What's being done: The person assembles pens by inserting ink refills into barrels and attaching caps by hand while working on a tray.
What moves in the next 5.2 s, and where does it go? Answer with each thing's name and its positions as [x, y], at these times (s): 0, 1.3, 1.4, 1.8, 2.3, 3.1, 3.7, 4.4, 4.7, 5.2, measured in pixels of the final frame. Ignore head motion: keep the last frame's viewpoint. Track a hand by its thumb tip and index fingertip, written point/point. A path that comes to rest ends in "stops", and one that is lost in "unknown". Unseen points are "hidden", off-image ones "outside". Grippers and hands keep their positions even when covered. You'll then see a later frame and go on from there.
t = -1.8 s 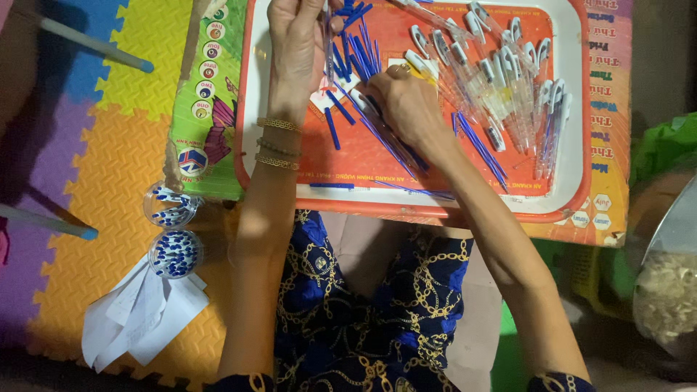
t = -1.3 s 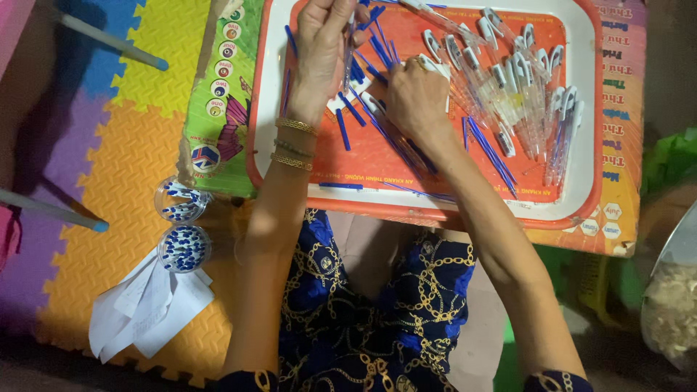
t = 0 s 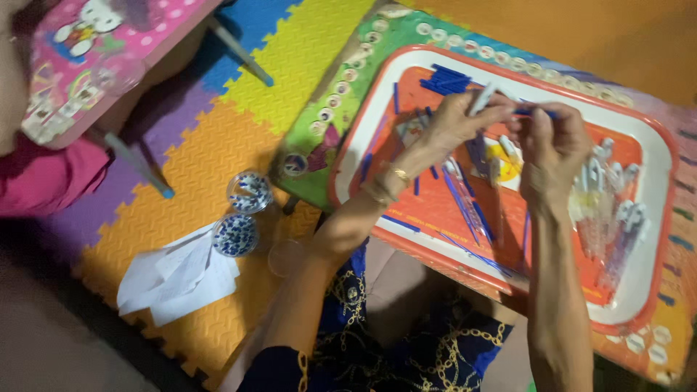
clear pen barrel with white clip: [468, 118] [486, 151] [487, 152] [484, 157] stops
short blue pen tube: [534, 111] [572, 122] [569, 123] [564, 124] [557, 124] [560, 123] [561, 125] [568, 125] [564, 126] [559, 125]
left hand: [511, 111]/[516, 108] [510, 129]/[529, 129] [512, 130]/[529, 133] [513, 133]/[523, 147] [508, 136]/[524, 139] stops
right hand: [539, 112]/[539, 111] [592, 107]/[580, 113] [587, 108]/[575, 113] [583, 109]/[570, 112] [572, 111]/[560, 107] [565, 112]/[577, 104] [567, 113]/[576, 108] [584, 113]/[586, 109] [571, 114]/[580, 109] [558, 114]/[577, 112]

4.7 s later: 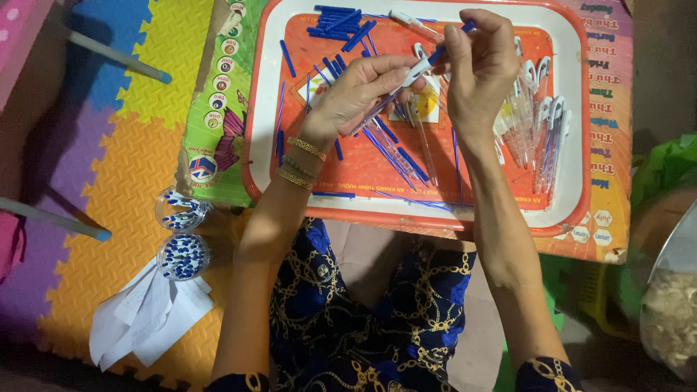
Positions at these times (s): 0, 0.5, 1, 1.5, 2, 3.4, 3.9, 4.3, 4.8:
clear pen barrel with white clip: [392, 96] [391, 99] [391, 97] [395, 87] [393, 94] [389, 97] [376, 101] [380, 98] [384, 94]
short blue pen tube: [451, 42] [447, 42] [452, 43] [449, 40] [450, 42] [430, 57] hidden hidden hidden
left hand: [406, 73]/[422, 61] [406, 71]/[423, 62] [406, 72]/[424, 61] [409, 71]/[426, 49] [414, 75]/[435, 50] [407, 73]/[426, 53] [402, 67]/[411, 54] [402, 65]/[412, 51] [403, 66]/[415, 49]
right hand: [453, 26]/[461, 18] [441, 30]/[460, 22] [453, 30]/[470, 24] [449, 28]/[462, 20] [446, 23]/[470, 26] [435, 37]/[440, 40] [421, 48]/[421, 42] [418, 48]/[415, 57] [423, 41]/[426, 49]

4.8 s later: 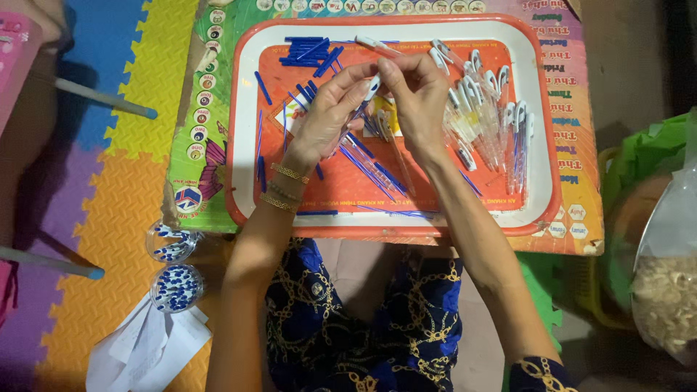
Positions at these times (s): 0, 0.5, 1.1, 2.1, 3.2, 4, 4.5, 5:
clear pen barrel with white clip: [355, 112] [355, 110] [354, 107] [351, 117] [339, 114] [350, 116] stops
short blue pen tube: hidden hidden hidden hidden [348, 67] [366, 68] [374, 69] hidden
left hand: [369, 86]/[380, 69] [366, 84]/[376, 69] [366, 81]/[374, 71] [366, 79]/[374, 65] [344, 60]/[361, 56] [361, 70]/[376, 49] [366, 79]/[380, 67] [367, 82]/[379, 74]
right hand: [382, 62]/[387, 69] [385, 63]/[384, 57] [386, 63]/[378, 56] [381, 67]/[379, 80] [372, 72]/[368, 68] [383, 62]/[379, 62] [384, 66]/[374, 52] [378, 69]/[378, 82]

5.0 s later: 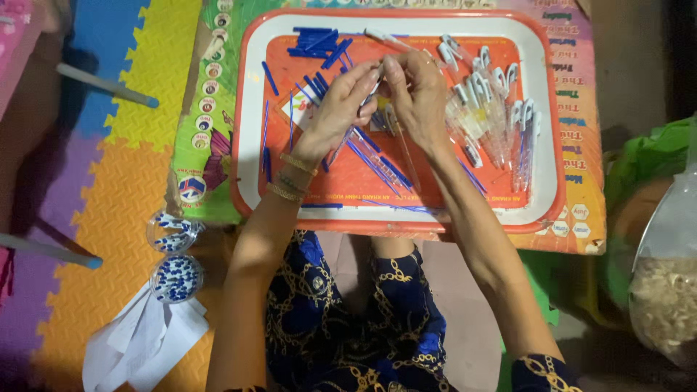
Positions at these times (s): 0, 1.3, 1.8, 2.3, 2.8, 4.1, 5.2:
clear pen barrel with white clip: [358, 109] [369, 114] [370, 115] [368, 119] [377, 121] hidden hidden
left hand: [377, 75]/[389, 67] [383, 84]/[398, 70] [381, 86]/[395, 72] [380, 82]/[393, 68] [388, 89]/[399, 77] [84, 130]/[22, 123] [163, 129]/[162, 113]
right hand: [390, 62]/[389, 74] [399, 58]/[391, 63] [398, 59]/[399, 67] [392, 62]/[387, 72] [393, 57]/[393, 73] [431, 45]/[433, 62] [351, 130]/[359, 124]

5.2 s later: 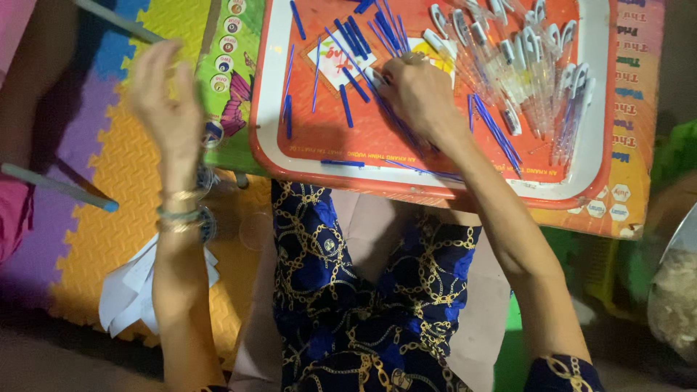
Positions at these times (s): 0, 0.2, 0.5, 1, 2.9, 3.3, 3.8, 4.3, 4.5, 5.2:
thin blue ink refill: hidden hidden hidden hidden [551, 43] [547, 31] [557, 18] [550, 30] [552, 35] [550, 41]
clear pen barrel with white clip: hidden hidden [441, 79] [456, 91] stops
clear pen with white clip and blue refill: [399, 109] [408, 106] [428, 80] [411, 117] stops
left hand: [183, 60]/[182, 42] [316, 28]/[323, 16] [415, 39]/[412, 23] [389, 31]/[390, 21] [440, 8]/[443, 21] [440, 18]/[449, 24] [459, 52]/[475, 42] [465, 56]/[473, 47] [460, 42]/[465, 38] [457, 35]/[458, 34]
right hand: [380, 82]/[388, 76] [382, 73]/[406, 85] [431, 62]/[422, 56] [432, 104]/[448, 119] [521, 65]/[525, 64] [522, 50]/[528, 42] [536, 22]/[541, 30] [516, 33]/[524, 35] stops

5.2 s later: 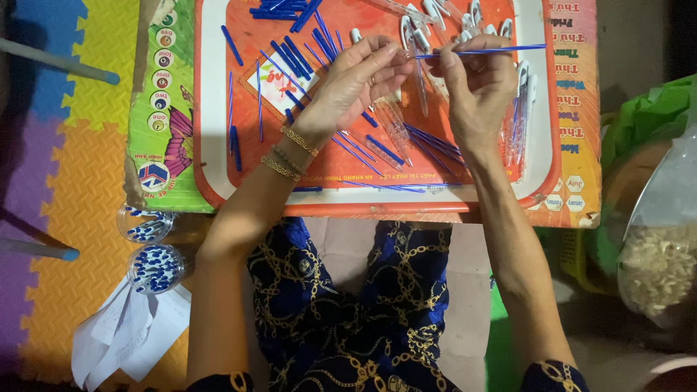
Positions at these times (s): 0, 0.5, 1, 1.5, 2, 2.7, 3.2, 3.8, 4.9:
thin blue ink refill: [481, 51] [480, 51] [473, 58] [451, 77] [491, 54] [490, 51] [560, 12] [492, 16] [293, 25]
clear pen barrel with white clip: [392, 122] [392, 122] [392, 122] [392, 122] [392, 122] [388, 119] [413, 85] [410, 80] [247, 38]
left hand: [394, 48]/[396, 46] [399, 51]/[401, 48] [395, 52]/[398, 45] [399, 56]/[402, 47] [367, 34]/[370, 18] [381, 51]/[376, 50] [421, 64]/[440, 32] [428, 73]/[448, 43] outside
right hand: [447, 51]/[459, 49] [446, 50]/[458, 49] [438, 55]/[451, 54] [420, 68]/[427, 63] [465, 45]/[470, 48] [463, 46]/[469, 47] [513, 12]/[515, 13] [496, 11]/[500, 21] [350, 71]/[351, 73]

